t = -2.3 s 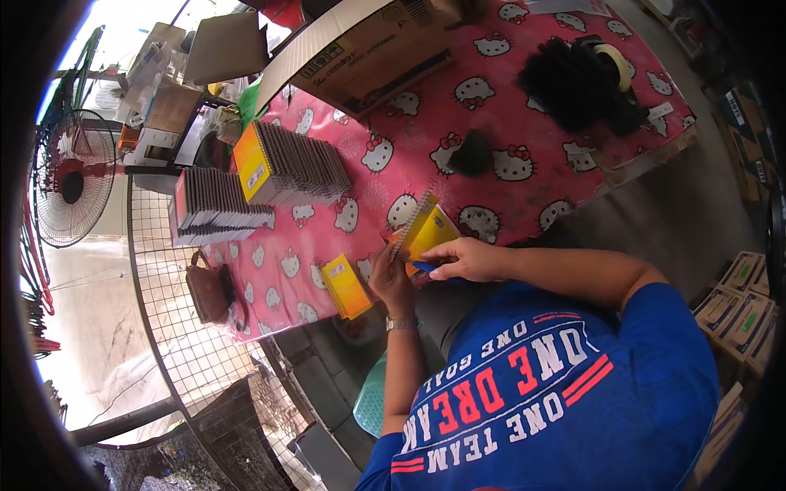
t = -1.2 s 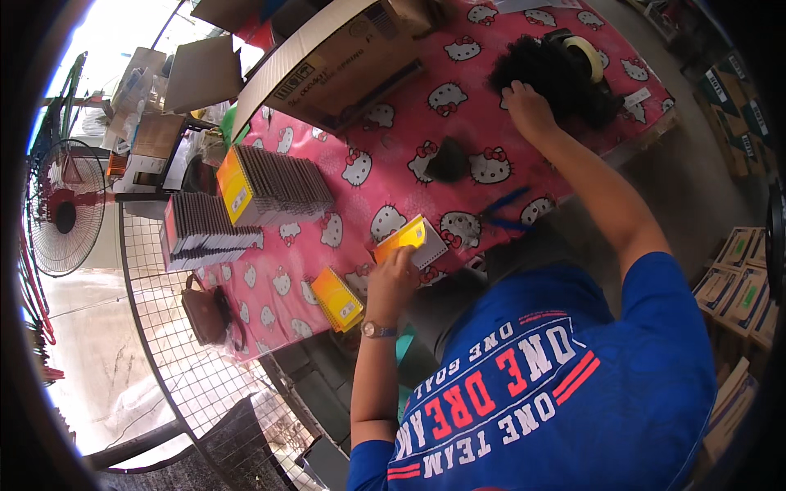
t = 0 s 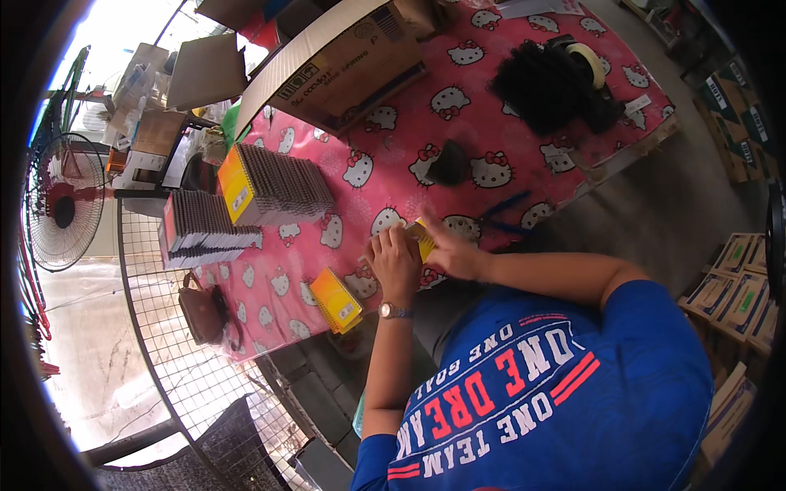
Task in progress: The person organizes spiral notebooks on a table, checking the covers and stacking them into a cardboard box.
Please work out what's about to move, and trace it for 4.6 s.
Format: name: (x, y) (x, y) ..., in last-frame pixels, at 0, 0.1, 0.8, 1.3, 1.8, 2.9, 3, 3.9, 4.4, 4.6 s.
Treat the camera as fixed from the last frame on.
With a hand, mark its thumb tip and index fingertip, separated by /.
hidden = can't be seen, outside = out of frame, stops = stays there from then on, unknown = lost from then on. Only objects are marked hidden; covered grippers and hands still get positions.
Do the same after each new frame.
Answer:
dark flat stone: (450, 164) (450, 164) (450, 164) (450, 164) (450, 164) (450, 164) (450, 164) (432, 231) (429, 235) (423, 233)
yellow spiral notebook: (413, 242) (411, 241) (402, 262) (413, 274) (403, 250) (409, 253) (408, 254) (418, 256) stops
left hand: (407, 238)/(399, 223) (406, 240)/(401, 229) (382, 247)/(386, 236) (395, 252)/(408, 240) (414, 243)/(409, 234) (419, 251)/(416, 242) (421, 252)/(417, 244) (424, 260)/(411, 250) (424, 263)/(407, 248) (411, 263)/(397, 252)
right hand: (426, 248)/(420, 212) (419, 258)/(410, 225) (436, 239)/(410, 244) (445, 264)/(432, 278) (436, 265)/(425, 228) (440, 247)/(432, 243) (439, 248)/(432, 241) (447, 258)/(413, 249) (437, 252)/(417, 240) (433, 252)/(410, 238)

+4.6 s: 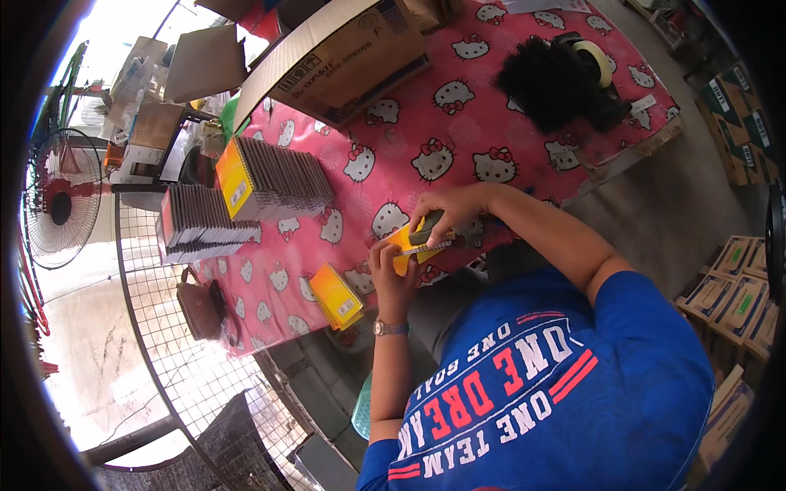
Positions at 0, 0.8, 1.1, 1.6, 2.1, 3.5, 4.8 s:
blue-handled pliers: (508, 210) (508, 210) (508, 210) (508, 210) (427, 265) (497, 205) (497, 205)
dark flat stone: (425, 228) (407, 236) (408, 225) (445, 164) stops
yellow spiral notebook: (419, 253) (421, 249) (420, 251) (413, 240) (409, 239) (332, 293) (332, 293)
yellow spiral notebook: (402, 241) (402, 241) (402, 241) (402, 241) (402, 241) (402, 241) (419, 246)
black spiral coil: (429, 247) (433, 241) (430, 244) (401, 225) (403, 225) hidden hidden
left hand: (412, 258)/(397, 246) (405, 248)/(395, 237) (404, 248)/(393, 237) (389, 253)/(384, 248) (392, 251)/(385, 245) (401, 272)/(386, 258) (423, 246)/(412, 240)
right hand: (435, 247)/(411, 232) (420, 250)/(404, 240) (419, 242)/(405, 236) (469, 191)/(458, 154) (446, 265)/(433, 237) (527, 109)/(530, 101) (475, 232)/(462, 185)

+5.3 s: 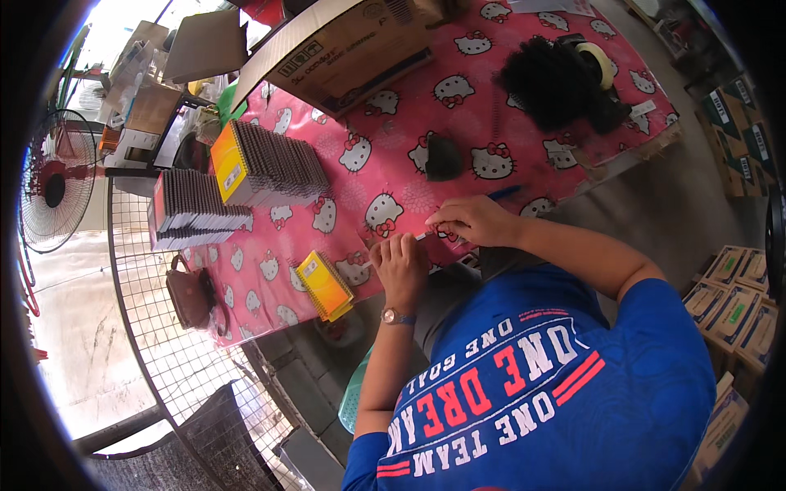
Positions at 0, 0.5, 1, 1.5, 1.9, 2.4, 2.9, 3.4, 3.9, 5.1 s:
dark flat stone: (442, 157) (442, 157) (442, 157) (442, 157) (440, 156) (434, 238) (423, 226) (408, 229) (410, 172) (427, 190)
black spiral coil: (438, 230) (435, 234) (438, 232) (436, 235) (428, 243) (425, 245) (421, 248) (423, 244) (420, 239) (426, 245)
left hand: (418, 246)/(411, 236) (422, 248)/(416, 236) (423, 243)/(420, 230) (427, 247)/(421, 232) (425, 250)/(419, 235) (423, 261)/(411, 244) (403, 260)/(389, 247) (398, 258)/(388, 244) (397, 252)/(388, 244) (403, 260)/(397, 250)
right hand: (441, 227)/(432, 222) (439, 240)/(434, 238) (443, 231)/(433, 229) (437, 239)/(425, 225) (434, 193)/(425, 172) (448, 253)/(422, 250) (434, 249)/(413, 239) (418, 245)/(404, 237) (407, 219)/(397, 198) (439, 214)/(417, 174)

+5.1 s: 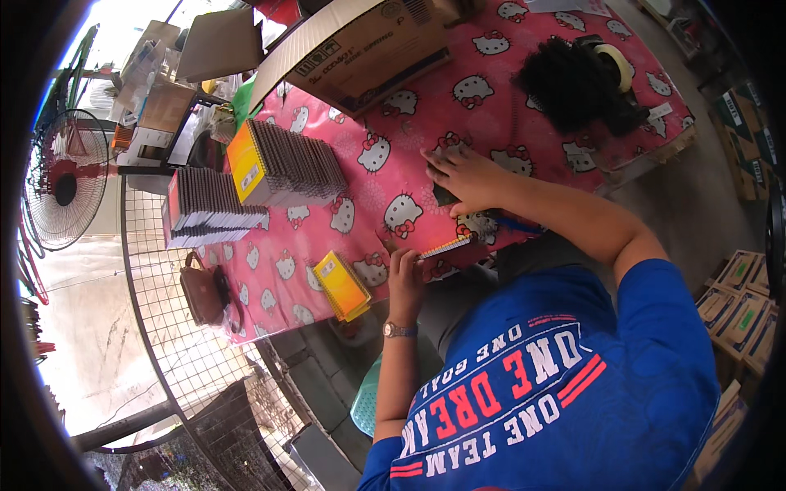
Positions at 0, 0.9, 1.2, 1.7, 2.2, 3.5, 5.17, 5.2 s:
blue-handled pliers: (516, 223) (516, 223) (487, 240) (420, 284) (447, 253) (475, 237) stops
dark flat stone: (446, 191) (446, 161) stops
yellow spiral notebook: (440, 247) (427, 236) (429, 236) (430, 238) (351, 282) hidden hidden hidden
small stack of yellow notebooks: (341, 287) (341, 287) (341, 287) (341, 287) (341, 287) (383, 271) (413, 323) (412, 322)
black spiral coil: (443, 247) (422, 232) (425, 234) (423, 232) (351, 279) hidden hidden hidden
left hand: (420, 262)/(415, 251) (406, 259)/(402, 253) (406, 256)/(402, 251) (406, 269)/(402, 255) (329, 292)/(326, 281) (380, 268)/(377, 258) (426, 322)/(401, 308) (426, 322)/(402, 308)
right hand: (457, 215)/(435, 175) (471, 191)/(465, 157) (497, 244)/(490, 214) (433, 285)/(418, 259) (453, 260)/(443, 236) (391, 293)/(397, 249) (440, 327)/(398, 313) (440, 326)/(400, 313)

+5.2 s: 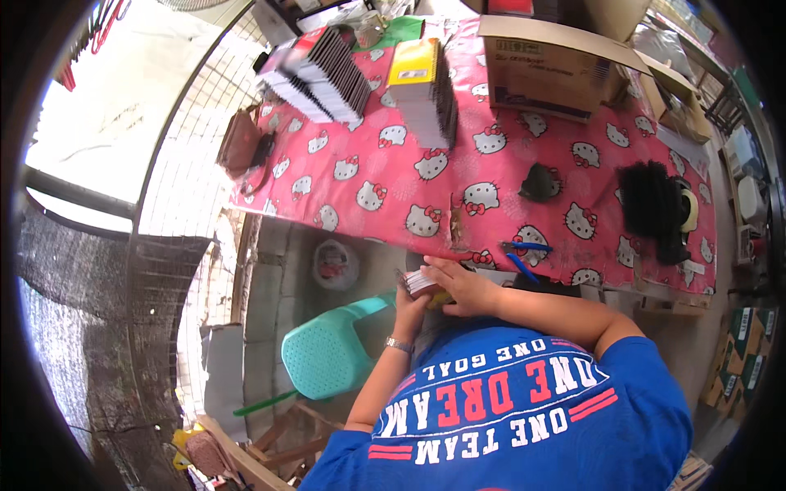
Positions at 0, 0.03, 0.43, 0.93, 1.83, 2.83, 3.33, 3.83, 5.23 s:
small stack of yellow notebooks: (426, 286) (425, 285) (421, 279) (395, 36) (404, 49) stops
left hand: (430, 295)/(417, 271) (429, 295)/(417, 271) (410, 287)/(411, 261) (383, 26)/(384, 23) (445, 81)/(419, 90) (439, 106)/(414, 125) (538, 25)/(533, 18) (547, 7)/outside (554, 20)/outside
right hand: (444, 305)/(424, 267) (444, 305)/(425, 269) (441, 286)/(430, 261) (405, 31)/(423, 26) (566, 18)/(571, 14) (566, 3)/(570, 12) (563, 8)/(559, 19) (563, 18)/(557, 27) (561, 15)/(552, 23)

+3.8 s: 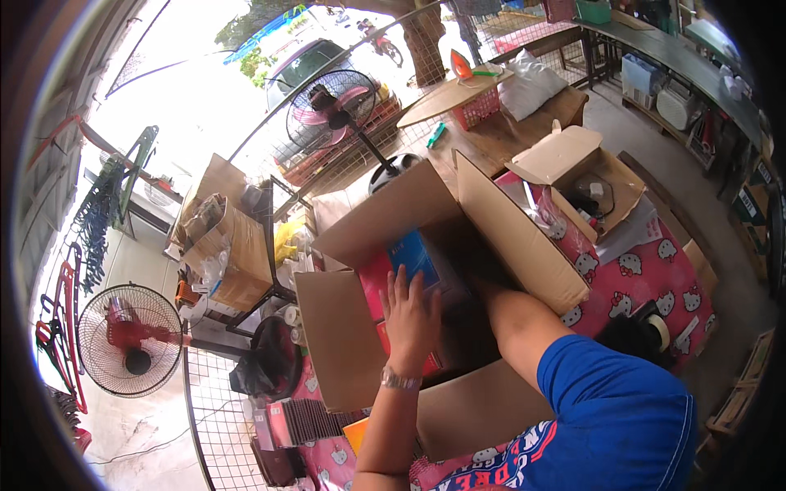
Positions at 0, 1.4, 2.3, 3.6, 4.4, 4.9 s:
stack of blue-covered notebooks: (415, 260) (415, 261) (436, 244) outside outside (460, 477)
left hand: (440, 293)/(418, 274) (453, 288)/(422, 265) (439, 264)/(436, 244) outside outside (419, 487)/(434, 447)
right hand: (454, 235)/(453, 238) (449, 229)/(446, 234) (447, 222)/(438, 231) (425, 416)/(391, 421) (505, 452)/(481, 449) (504, 447)/(490, 440)

